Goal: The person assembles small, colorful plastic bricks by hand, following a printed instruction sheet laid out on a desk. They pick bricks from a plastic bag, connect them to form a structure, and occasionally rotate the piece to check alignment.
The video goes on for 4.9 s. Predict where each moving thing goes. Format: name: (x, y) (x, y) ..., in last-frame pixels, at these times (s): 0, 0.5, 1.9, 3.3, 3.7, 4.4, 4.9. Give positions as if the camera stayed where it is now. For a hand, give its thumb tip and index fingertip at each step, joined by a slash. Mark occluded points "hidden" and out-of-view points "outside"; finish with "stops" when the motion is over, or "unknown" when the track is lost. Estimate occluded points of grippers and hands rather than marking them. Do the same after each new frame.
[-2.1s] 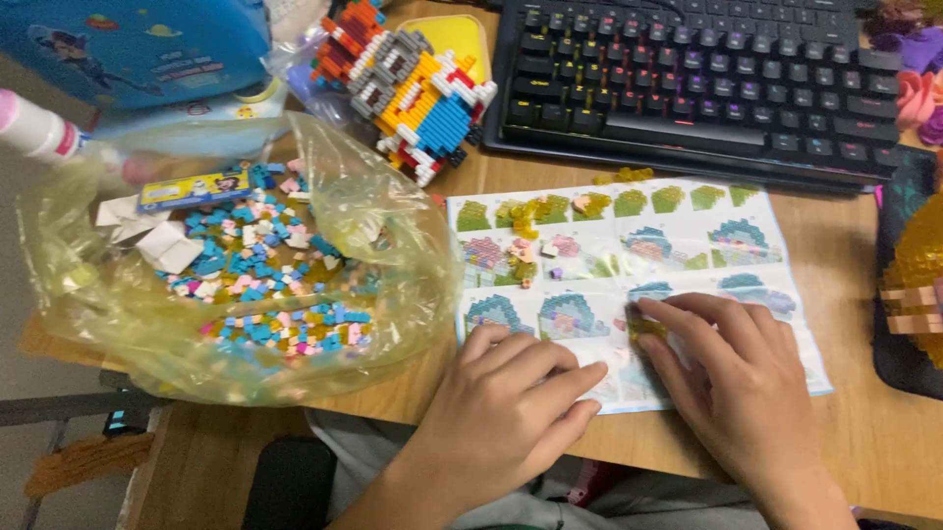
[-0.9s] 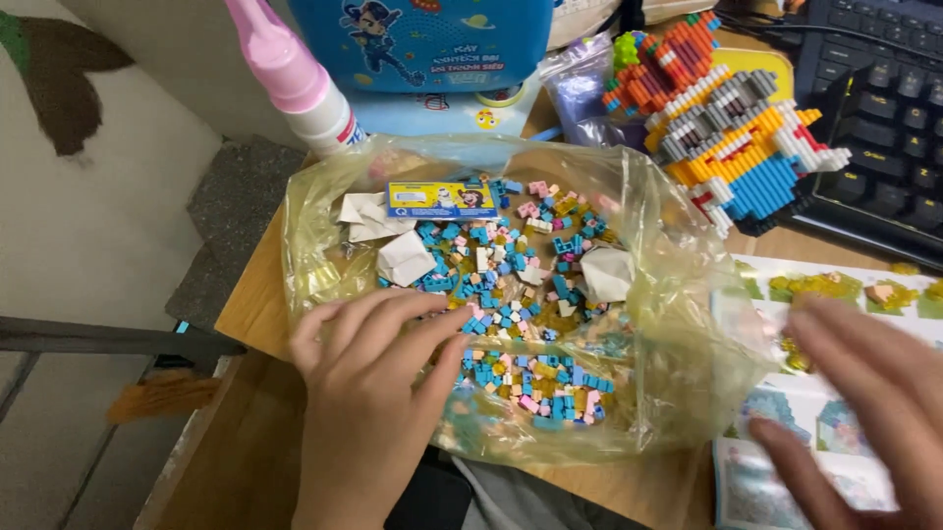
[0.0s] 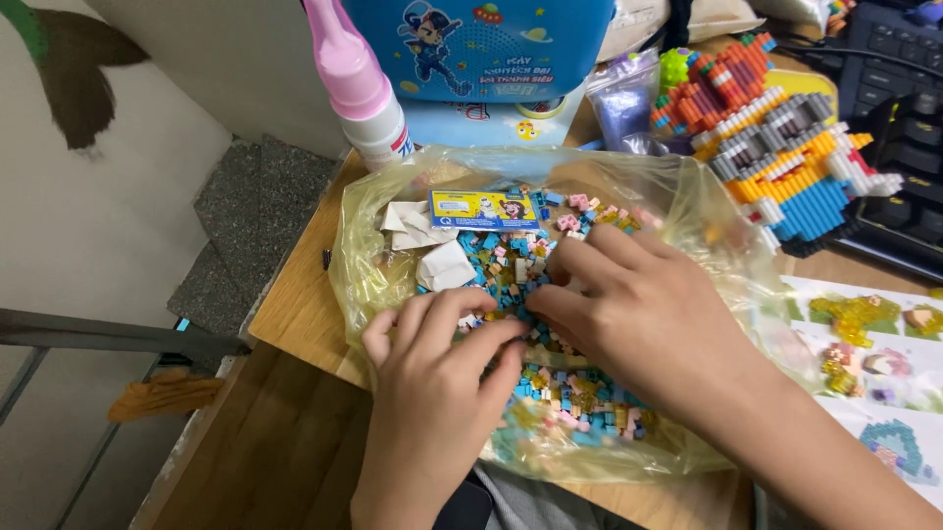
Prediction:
tiny translucent yellow brick: hidden (830, 510) outside hidden hidden hidden hidden
left hand: (514, 345)/(521, 334) (814, 513)/(820, 491) outside outside stops
right hand: (551, 312)/(556, 309) (823, 504)/(852, 504) outside outside outside outside outside

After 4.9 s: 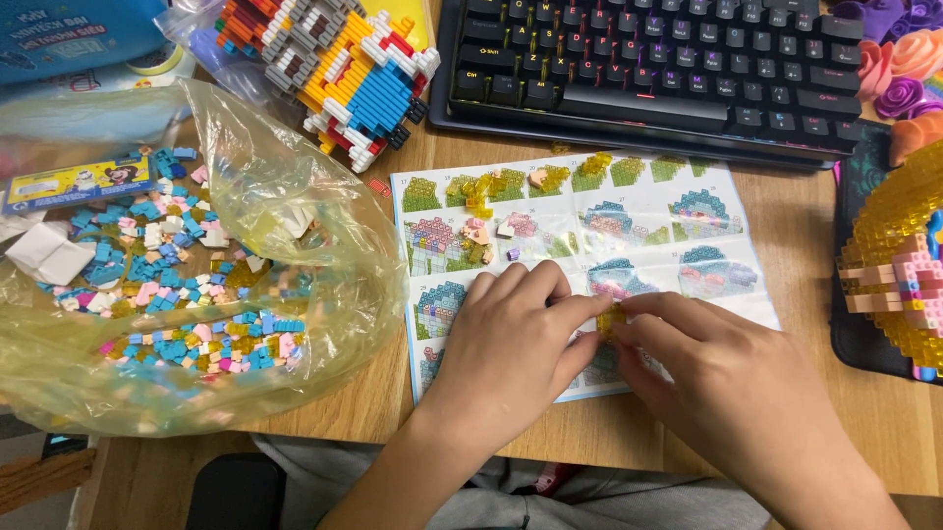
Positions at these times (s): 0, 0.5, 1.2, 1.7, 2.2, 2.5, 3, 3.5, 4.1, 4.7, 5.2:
yellow crescent brick model with pink figure: (897, 265) (897, 265) (897, 265) (897, 265) (897, 265) (918, 225) (861, 258) (677, 309) (677, 315) (719, 304) (718, 306)
small translucent yellow brick assembly: (609, 319) (609, 319) (612, 322) (615, 317) (617, 318) (612, 320) (620, 346) (604, 358) (599, 351) (594, 358) (606, 364)
left hand: (592, 337)/(608, 297) (591, 336)/(607, 299) (597, 336)/(610, 297) (600, 337)/(611, 298) (627, 340)/(621, 301) (628, 341)/(607, 312) (626, 364)/(611, 327) (590, 375)/(606, 334) (576, 348)/(605, 327) (584, 380)/(573, 349) (598, 383)/(573, 369)
right hand: (635, 344)/(632, 337) (627, 345)/(632, 333) (655, 341)/(640, 314) (626, 361)/(625, 340) (886, 360)/(926, 321) (855, 285)/outside (801, 335)/(861, 264) (678, 358)/(687, 294) (686, 380)/(689, 248) (706, 312)/(698, 247) (724, 273)/(718, 245)

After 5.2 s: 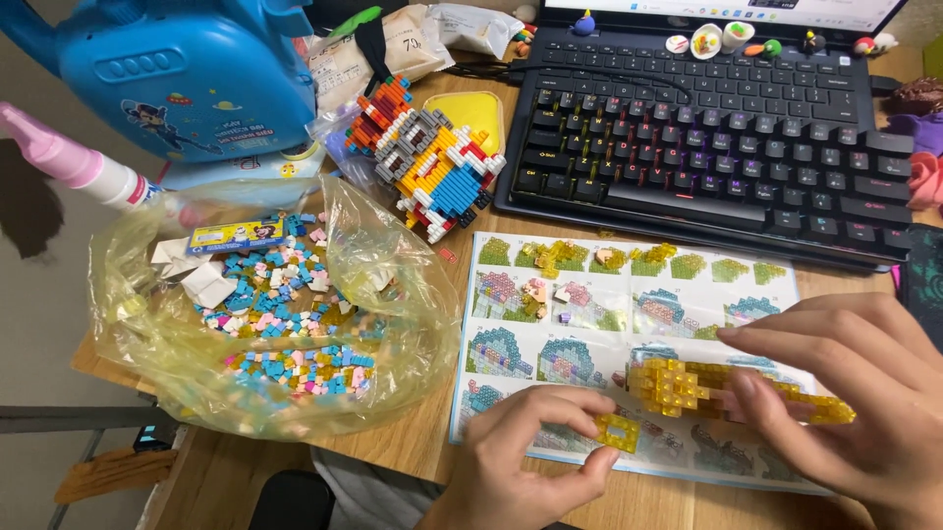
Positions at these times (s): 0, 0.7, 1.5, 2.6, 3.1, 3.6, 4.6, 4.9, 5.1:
yellow crescent brick model with pink figure: (729, 395) (754, 394) (723, 395) (649, 398) (612, 397) (595, 409) (632, 385) (626, 387) (610, 393)
small translucent yellow brick assembly: (617, 433) (692, 386) (674, 383) (710, 328) (705, 344) (711, 362) (716, 389) (712, 382) (709, 368)
left hand: (610, 450)/(586, 432) (693, 404)/(681, 358) (674, 424)/(678, 350) (683, 342)/(694, 359) (673, 346)/(684, 357) (675, 347)/(673, 361) (674, 376)/(696, 362) (680, 361)/(692, 365) (681, 351)/(688, 360)
right hand: (737, 365)/(732, 338) (746, 368)/(730, 343) (702, 405)/(694, 373) (744, 332)/(724, 328) (733, 369)/(714, 320) (722, 402)/(715, 333) (734, 429)/(743, 353) (730, 414)/(720, 351) (726, 403)/(715, 340)

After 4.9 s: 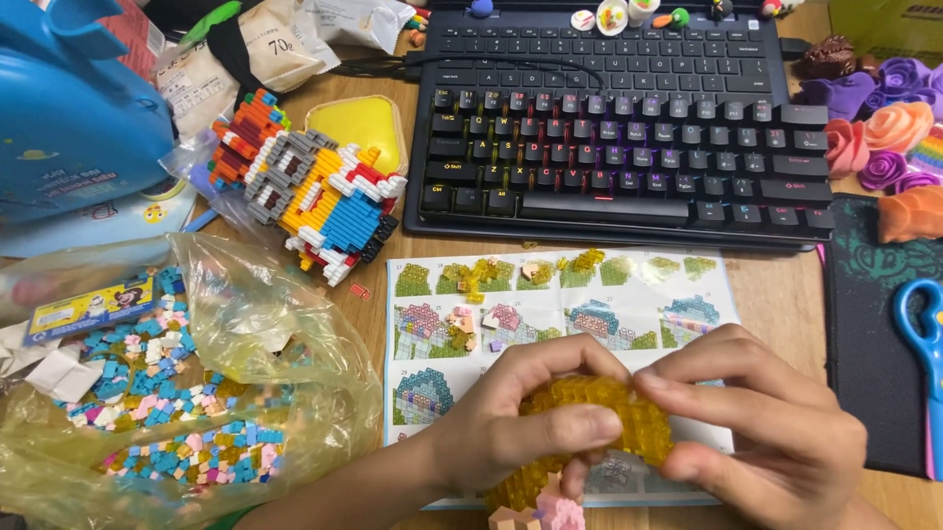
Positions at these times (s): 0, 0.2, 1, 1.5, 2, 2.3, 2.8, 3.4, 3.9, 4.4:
yellow crescent brick model with pink figure: (560, 449) (544, 456) (567, 398) (642, 342) (650, 340) (662, 337) (667, 336) (621, 326) (608, 339) (527, 445)
small translucent yellow brick assembly: (651, 430) (647, 410) (562, 285) (549, 319) (541, 325) (527, 303) (516, 277) (518, 229) (503, 218) (616, 340)
left hand: (612, 420)/(629, 410) (614, 402)/(625, 401) (520, 331)/(555, 287) (494, 338)/(572, 252) (555, 359)/(587, 302) (524, 308)/(585, 290) (491, 256)/(584, 287) (557, 343)/(527, 207) (526, 292)/(537, 252) (573, 367)/(590, 340)
right hand: (674, 461)/(658, 386) (669, 445)/(651, 373) (693, 414)/(599, 308) (664, 389)/(641, 300) (669, 387)/(652, 295) (680, 397)/(691, 283) (667, 405)/(744, 279) (695, 345)/(657, 295) (659, 381)/(653, 330) (666, 361)/(632, 298)

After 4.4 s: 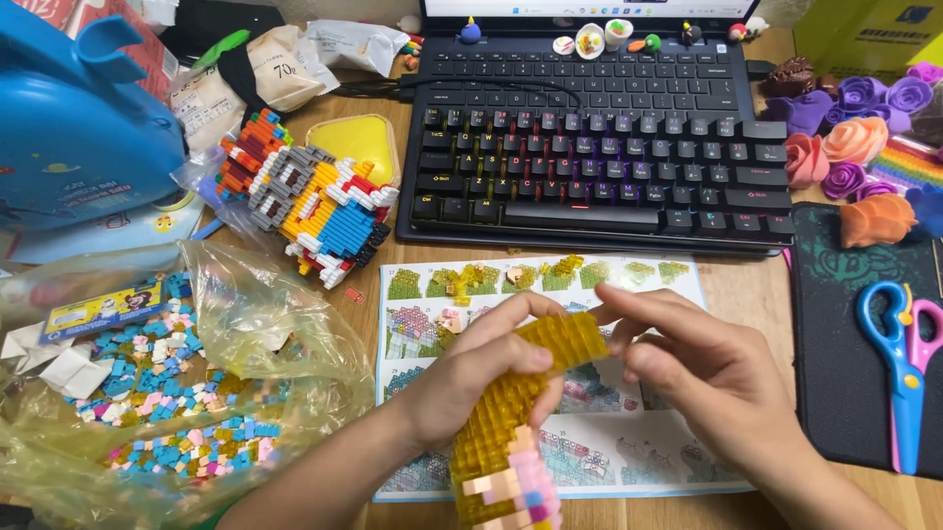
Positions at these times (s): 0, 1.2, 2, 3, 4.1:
yellow crescent brick model with pink figure: (505, 434) (488, 442) (509, 453) (515, 466) (541, 446)
small translucent yellow brick assembly: (588, 336) (588, 369) hidden (563, 451) (551, 389)
left hand: (547, 359)/(566, 337) (556, 363)/(556, 371) (589, 408)/(586, 433) (561, 403)/(574, 465) (493, 356)/(570, 398)
right hand: (635, 355)/(605, 298) (605, 393)/(586, 350) (616, 443)/(600, 366) (608, 436)/(514, 339) (594, 525)/(561, 368)

